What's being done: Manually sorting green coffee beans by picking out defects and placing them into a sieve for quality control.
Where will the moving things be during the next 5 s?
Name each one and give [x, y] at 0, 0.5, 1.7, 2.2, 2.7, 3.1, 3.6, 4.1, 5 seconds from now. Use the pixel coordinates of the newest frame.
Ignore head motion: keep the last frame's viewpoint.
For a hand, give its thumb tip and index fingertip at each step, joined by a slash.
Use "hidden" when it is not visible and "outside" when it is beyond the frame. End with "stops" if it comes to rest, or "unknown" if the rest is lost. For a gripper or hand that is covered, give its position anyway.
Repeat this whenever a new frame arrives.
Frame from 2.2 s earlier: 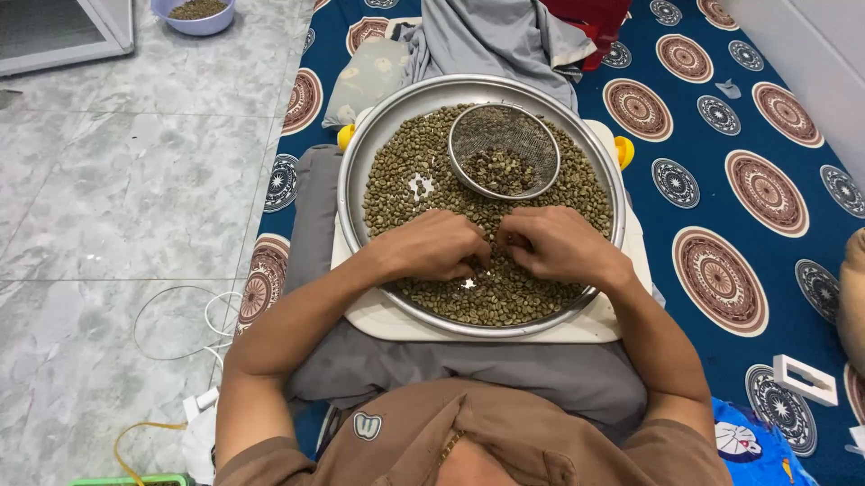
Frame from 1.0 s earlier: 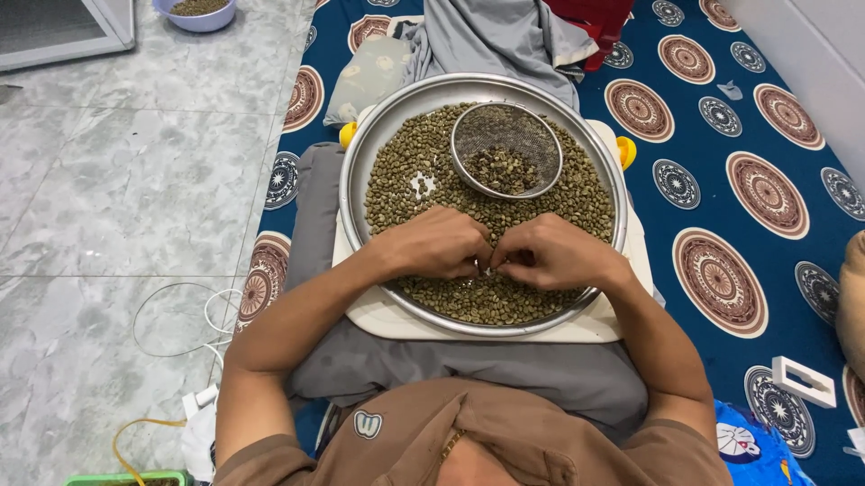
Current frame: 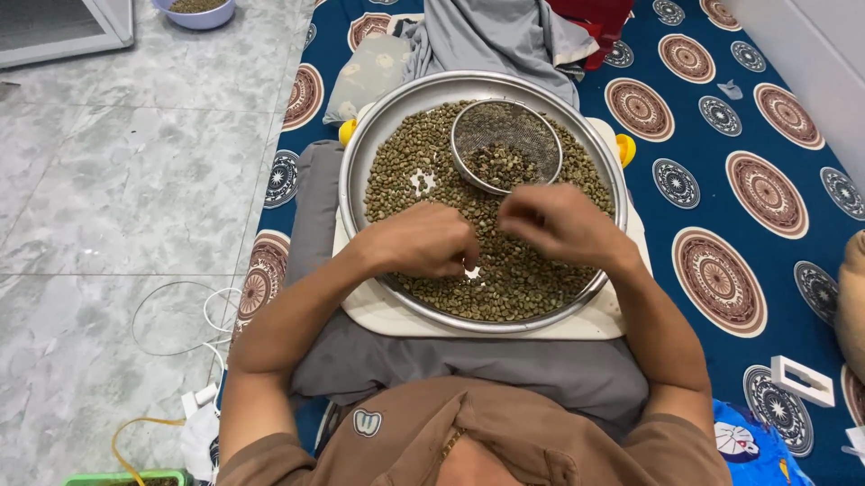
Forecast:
left hand: [459, 268]/[466, 270] [472, 241]/[480, 239] [466, 237]/[469, 236] [439, 270]/[441, 254] [442, 255]/[442, 251] [452, 225]/[467, 222] [433, 232]/[437, 232] [429, 249]/[428, 253] [456, 263]/[464, 262]
right hand: [506, 225]/[502, 219] [515, 261]/[511, 259] [506, 237]/[502, 235] [489, 247]/[483, 242] [477, 263]/[478, 260] [494, 245]/[493, 248] [476, 267]/[482, 262] [479, 255]/[486, 256] [495, 246]/[488, 243]

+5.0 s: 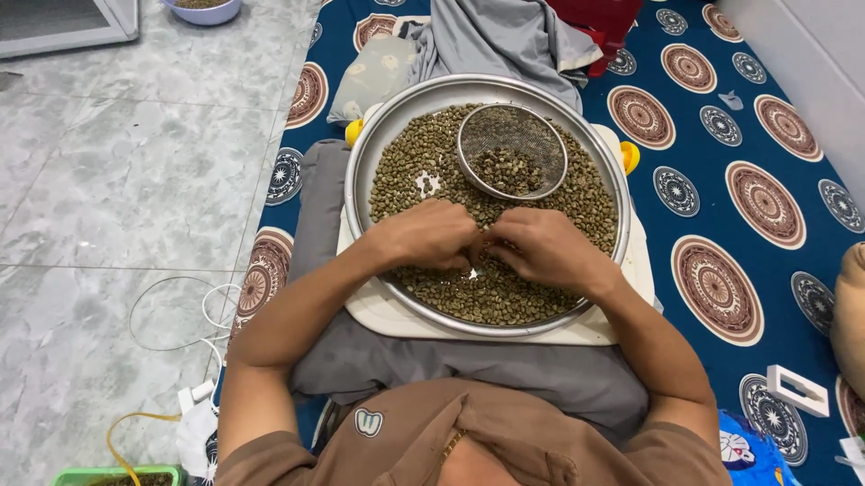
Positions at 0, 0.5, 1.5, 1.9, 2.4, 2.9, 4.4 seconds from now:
left hand: [459, 264]/[467, 263] [453, 234]/[460, 233] [437, 268]/[441, 262] [462, 245]/[463, 246] [454, 218]/[466, 213] [445, 273]/[457, 260] [438, 248]/[443, 252]
right hand: [500, 248]/[492, 245] [487, 265]/[485, 260] [480, 268]/[486, 265] [535, 165]/[531, 133] [462, 299]/[459, 272] [504, 250]/[510, 239] [498, 250]/[495, 250]

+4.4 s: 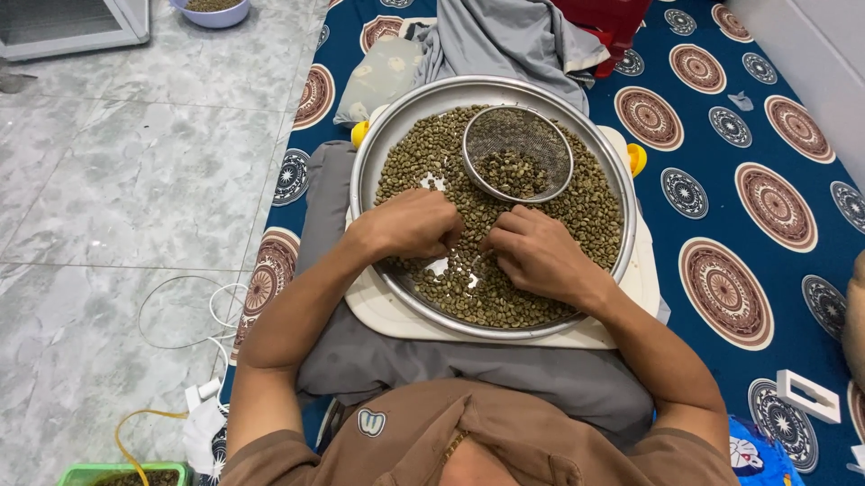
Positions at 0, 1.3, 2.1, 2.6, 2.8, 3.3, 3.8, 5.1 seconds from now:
left hand: [441, 248]/[446, 252] [497, 161]/[502, 154] [490, 195]/[495, 196] [445, 219]/[451, 222] [435, 235]/[443, 232] [442, 243]/[451, 241] [492, 155]/[511, 144] [429, 226]/[435, 229]
right hand: [501, 251]/[498, 251] [490, 270]/[499, 264] [504, 256]/[505, 252] [491, 279]/[496, 273] [492, 270]/[499, 267] [476, 253]/[473, 255] [486, 269]/[491, 261] [497, 246]/[496, 242]

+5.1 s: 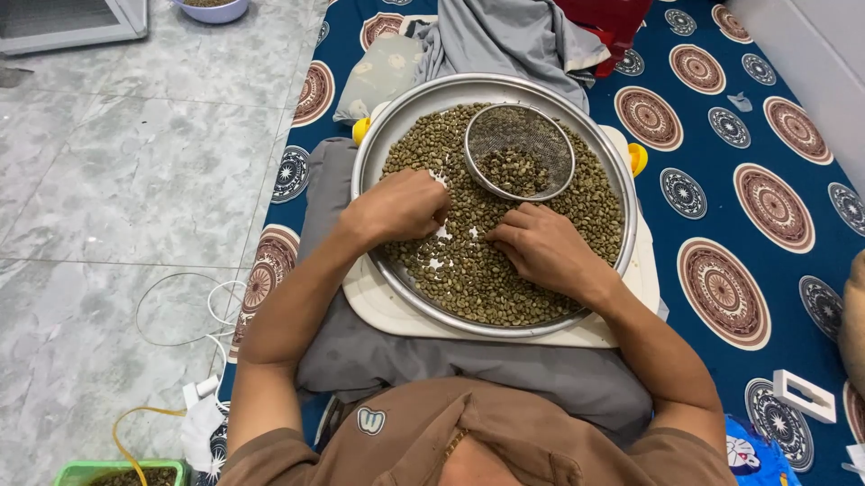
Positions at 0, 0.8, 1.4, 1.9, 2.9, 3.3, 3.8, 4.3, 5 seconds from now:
left hand: [430, 224]/[436, 227] [438, 222]/[434, 229] [450, 209]/[455, 207] [460, 225]/[481, 225] [451, 266]/[460, 264] [428, 142]/[427, 128] [421, 156]/[427, 122] [401, 144]/[423, 111] [453, 187]/[466, 180]
right hand: [498, 244]/[497, 240] [496, 231]/[491, 225] [495, 239]/[489, 226] [514, 234]/[508, 229] [495, 242]/[496, 241] [603, 221]/[635, 202] [624, 201]/[624, 188] [595, 124]/[586, 115] [593, 120]/[589, 111]

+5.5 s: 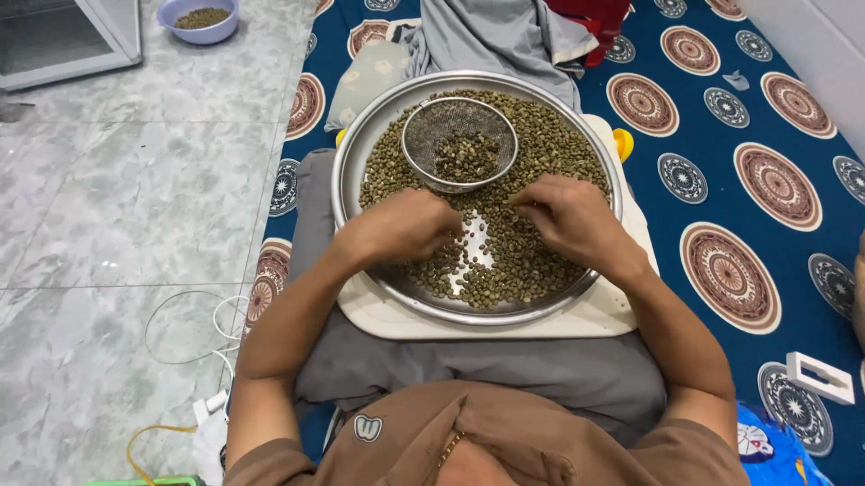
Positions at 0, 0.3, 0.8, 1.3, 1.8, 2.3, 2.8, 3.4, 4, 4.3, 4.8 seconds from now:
left hand: [444, 240]/[452, 237] [439, 231]/[462, 207] [425, 207]/[429, 200] [411, 198]/[412, 204] [423, 202]/[423, 209] [432, 224]/[427, 225] [446, 214]/[447, 216] [466, 237]/[465, 235] [469, 234]/[466, 241] [467, 165]/[467, 166] [425, 220]/[425, 224]
right hand: [523, 209]/[518, 206] [503, 221]/[484, 214] [489, 240]/[476, 229] [482, 246]/[490, 243] [476, 160]/[481, 153] [485, 185]/[485, 173] [479, 255]/[478, 250] [504, 236]/[498, 236] [508, 234]/[500, 233] [493, 242]/[495, 239] [493, 252]/[488, 254]

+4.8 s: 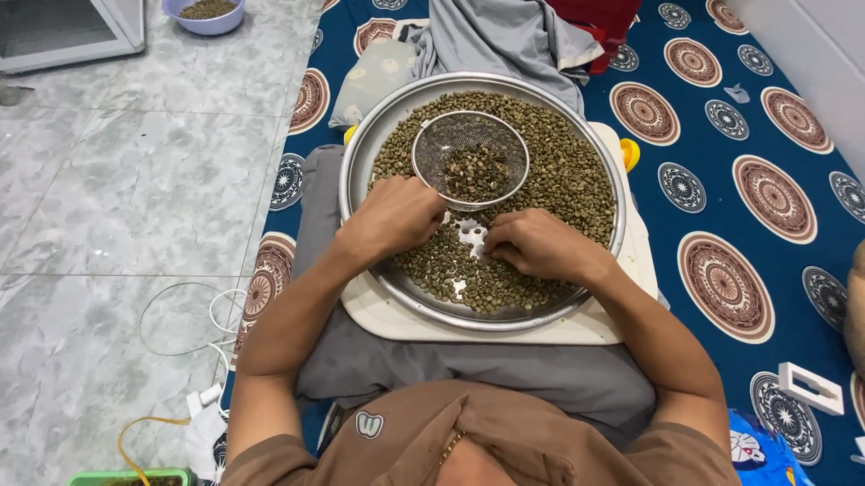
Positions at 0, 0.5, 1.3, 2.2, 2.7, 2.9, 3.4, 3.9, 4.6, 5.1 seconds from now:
small wire mesh sieve: [470, 159] [470, 159] [485, 104] [488, 123] stops
left hand: [427, 219]/[427, 224] [452, 192]/[452, 195] [469, 144]/[462, 149] [442, 147]/[460, 133] [425, 215]/[423, 232] [441, 209]/[443, 219] [428, 216]/[435, 218] [433, 225]/[434, 228] [422, 221]/[431, 229] [432, 224]/[439, 223]
right hand: [495, 253]/[489, 255] [498, 251]/[493, 255] [494, 246]/[490, 243] [490, 204]/[473, 183] [475, 235]/[468, 230] [478, 255]/[482, 252] [486, 251]/[492, 250] [474, 215]/[469, 213] [470, 228]/[471, 230] [482, 236]/[479, 236]

